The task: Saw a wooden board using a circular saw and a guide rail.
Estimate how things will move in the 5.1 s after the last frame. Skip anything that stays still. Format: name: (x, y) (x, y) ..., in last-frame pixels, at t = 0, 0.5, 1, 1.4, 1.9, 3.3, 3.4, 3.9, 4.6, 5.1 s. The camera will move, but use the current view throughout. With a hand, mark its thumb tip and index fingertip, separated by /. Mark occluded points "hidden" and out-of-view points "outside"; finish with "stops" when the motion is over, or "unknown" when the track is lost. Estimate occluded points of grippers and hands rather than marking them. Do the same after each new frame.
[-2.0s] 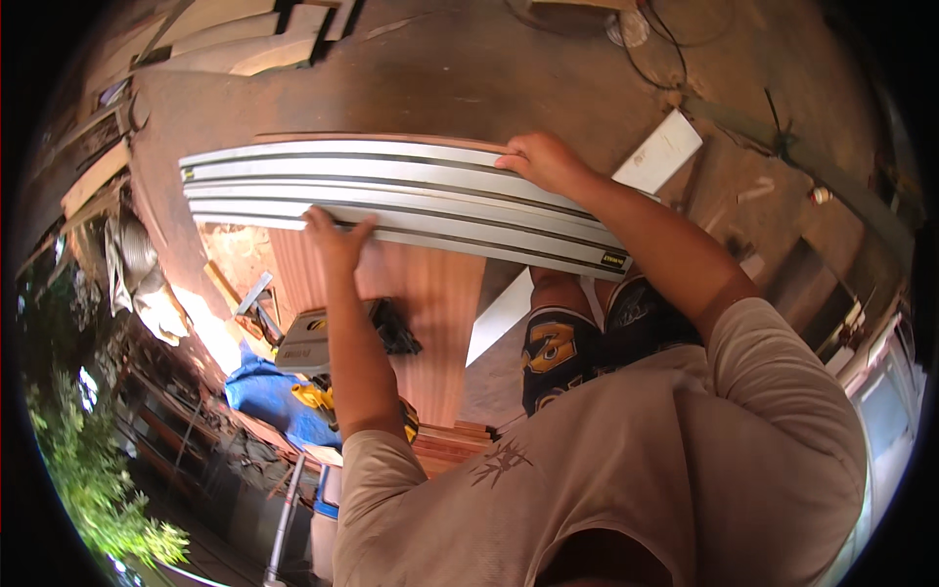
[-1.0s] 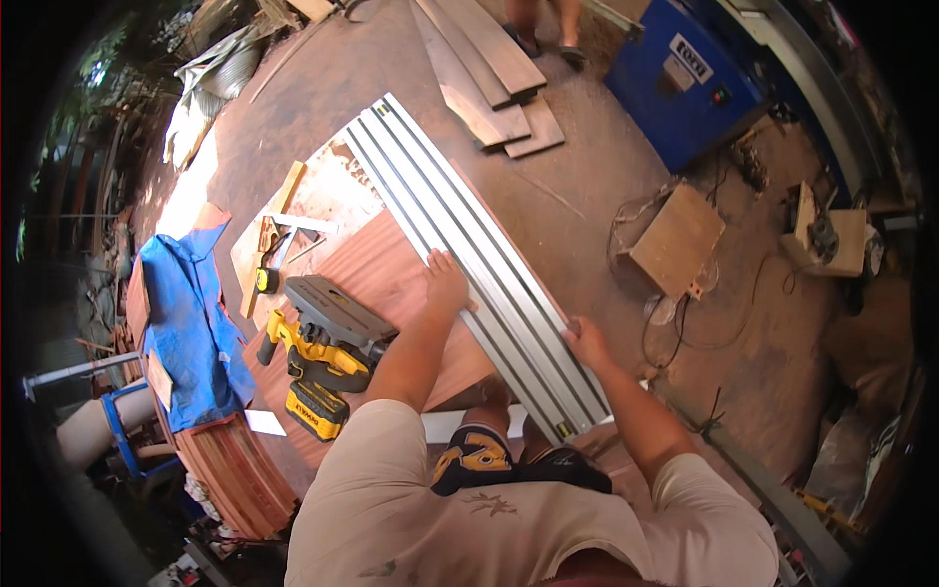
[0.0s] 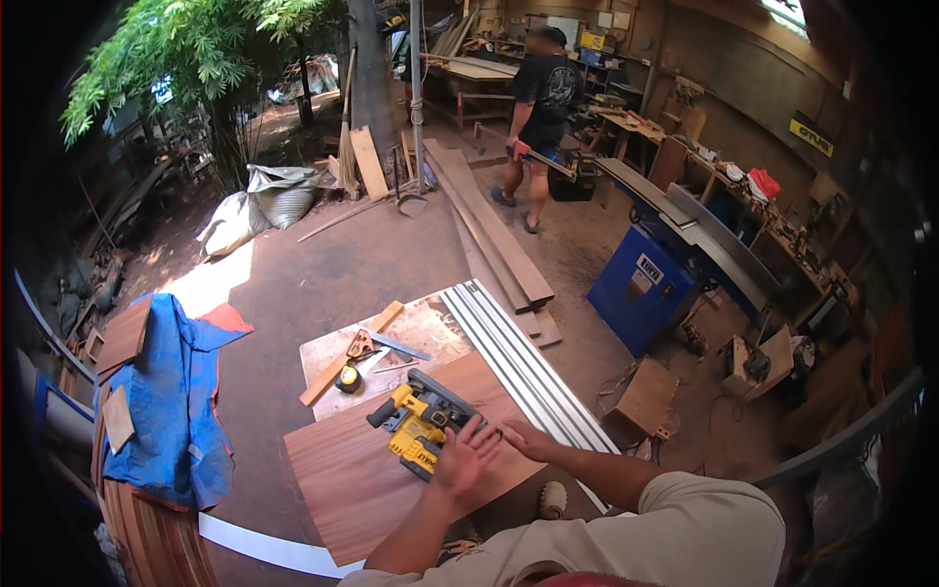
silver aluminium guide rail: (521, 376) (521, 376) (521, 376) (521, 376) (521, 376) (521, 376) (521, 376) (521, 376) (521, 376) (566, 403)
yellow and black circular saw: (424, 421) (424, 421) (429, 429) (430, 432) (427, 424) (435, 428) (435, 428) (432, 435) (450, 433) (450, 433)
left hand: (447, 428)/(483, 422) (368, 499)/(370, 496) (406, 490)/(387, 472) (421, 491)/(406, 470) (430, 474)/(407, 446) (426, 450)/(424, 433) (425, 450)/(423, 433) (393, 440)/(386, 429) (500, 399)/(491, 369) (500, 412)/(491, 372)
right hand: (506, 442)/(506, 422) (532, 462)/(543, 441) (492, 446)/(493, 432) (484, 446)/(481, 434) (436, 429)/(442, 413) (457, 454)/(447, 463) (455, 454)/(446, 463) (489, 464)/(488, 476) (533, 451)/(536, 443) (547, 436)/(555, 424)

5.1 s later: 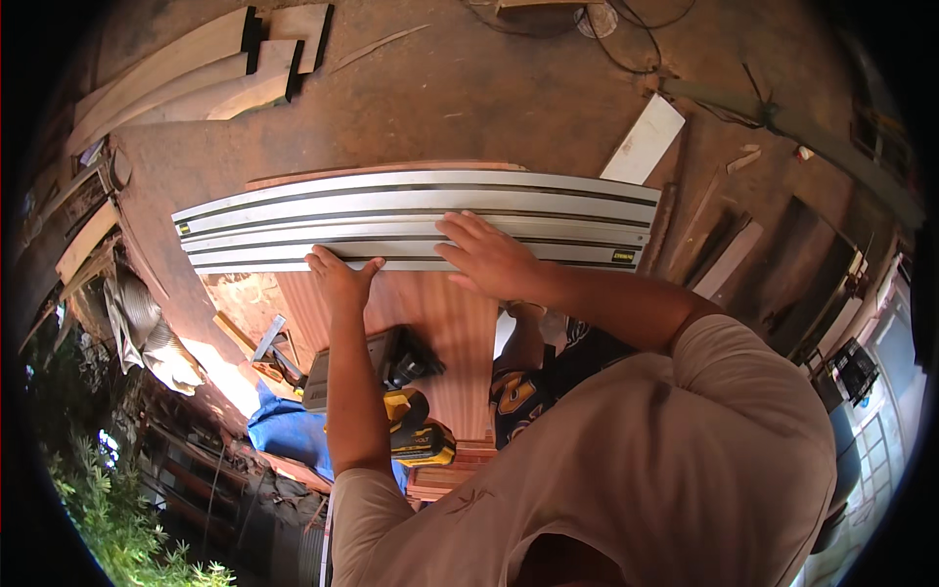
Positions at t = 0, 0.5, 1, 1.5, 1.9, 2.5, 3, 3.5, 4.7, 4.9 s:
silver aluminium guide rail: (418, 220) (391, 218) (358, 223) (367, 224) (410, 219) (426, 216) (408, 219) (316, 275) stops
yellow and black circular saw: (387, 396) (387, 396) (387, 396) (387, 396) (387, 396) (387, 396) (387, 396) (380, 410) (461, 367) (487, 321)
left hand: (380, 262)/(313, 248) (382, 265)/(316, 249) (384, 263)/(317, 249) (385, 262)/(317, 249) (379, 264)/(313, 247) (378, 267)/(312, 251) (381, 263)/(315, 248) (330, 365)/(274, 351) (431, 335)/(400, 337) (398, 273)/(351, 271)
right hand: (456, 279)/(445, 248) (458, 253)/(439, 220) (489, 225)/(473, 198) (468, 244)/(450, 214) (485, 243)/(470, 213) (513, 211)/(508, 181) (477, 276)/(458, 241) (420, 418)/(379, 400) (511, 398)/(494, 387) (553, 355)/(531, 343)

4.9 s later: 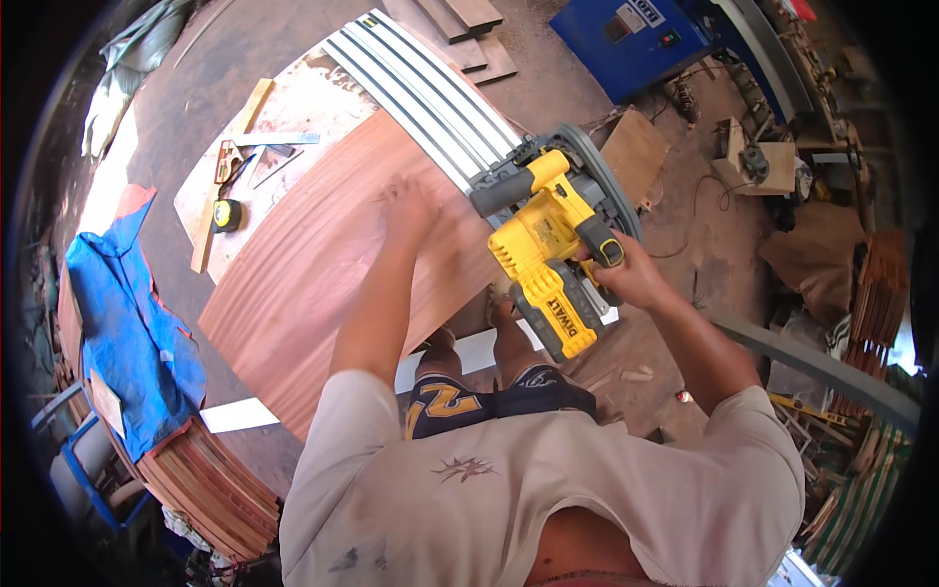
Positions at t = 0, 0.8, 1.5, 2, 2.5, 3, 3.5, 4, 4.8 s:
silver aluminium guide rail: (458, 129) (473, 130) (471, 133) (475, 133) (465, 123) (463, 130) (484, 135) (481, 133) hidden
left hand: (437, 207)/(409, 174) (450, 193)/(416, 145) (443, 194)/(405, 149) (444, 193)/(410, 146) (455, 190)/(418, 145) (456, 189)/(421, 142) (446, 193)/(411, 145) (441, 197)/(405, 148) unknown
right hand: (594, 271)/(586, 255) (601, 285)/(591, 264) (600, 292)/(592, 268) (597, 284)/(589, 261) (605, 282)/(595, 261) (604, 278)/(597, 263) (591, 283)/(587, 259) (588, 286)/(587, 266) (590, 292)/(584, 266)

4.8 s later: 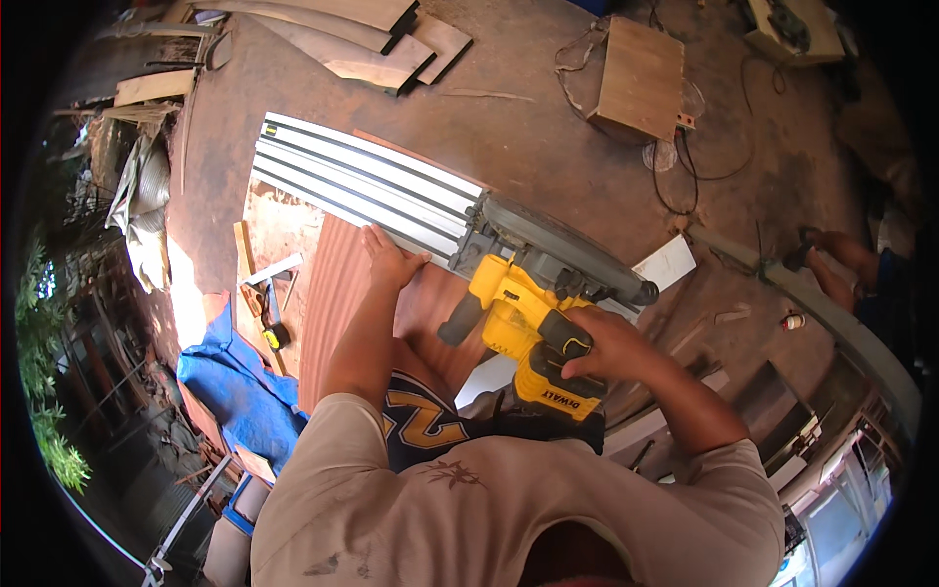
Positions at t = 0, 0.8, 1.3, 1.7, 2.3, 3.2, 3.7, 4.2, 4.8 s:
yellow and black circular saw: (531, 305) (555, 323) (552, 320) (556, 321) stops
right hand: (559, 373)/(565, 323) (611, 379)/(602, 341) (612, 375)/(602, 339) (611, 377)/(604, 342) (606, 371)/(599, 341) (581, 347)/(577, 321) (586, 343)/(582, 318) stops

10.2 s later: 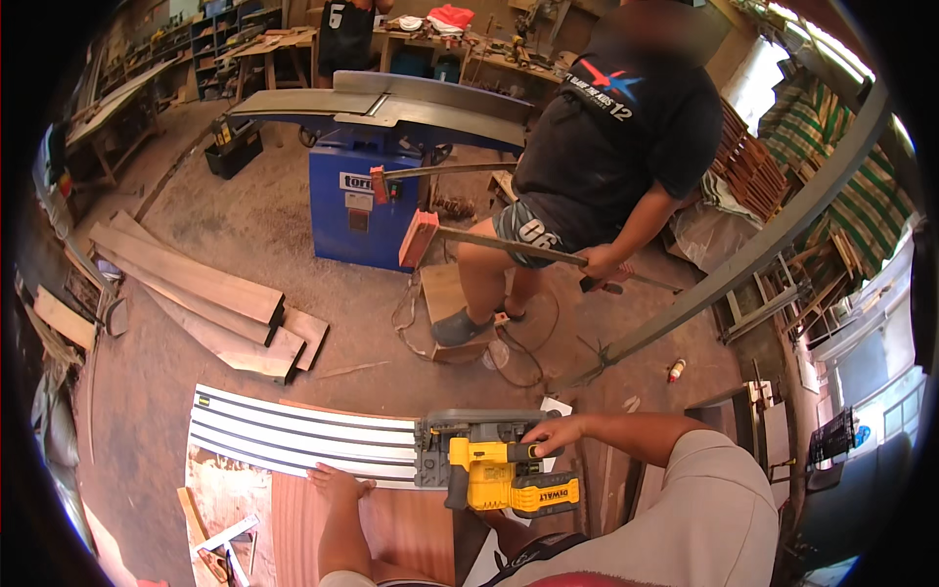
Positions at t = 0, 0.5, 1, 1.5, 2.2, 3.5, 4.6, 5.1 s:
right hand: (535, 455)/(522, 455) (534, 455)/(520, 453) (532, 458)/(518, 453) (539, 463)/(524, 457) (562, 469)/(540, 462) (561, 477)/(548, 463) (534, 463)/(529, 458) (527, 461)/(524, 457)

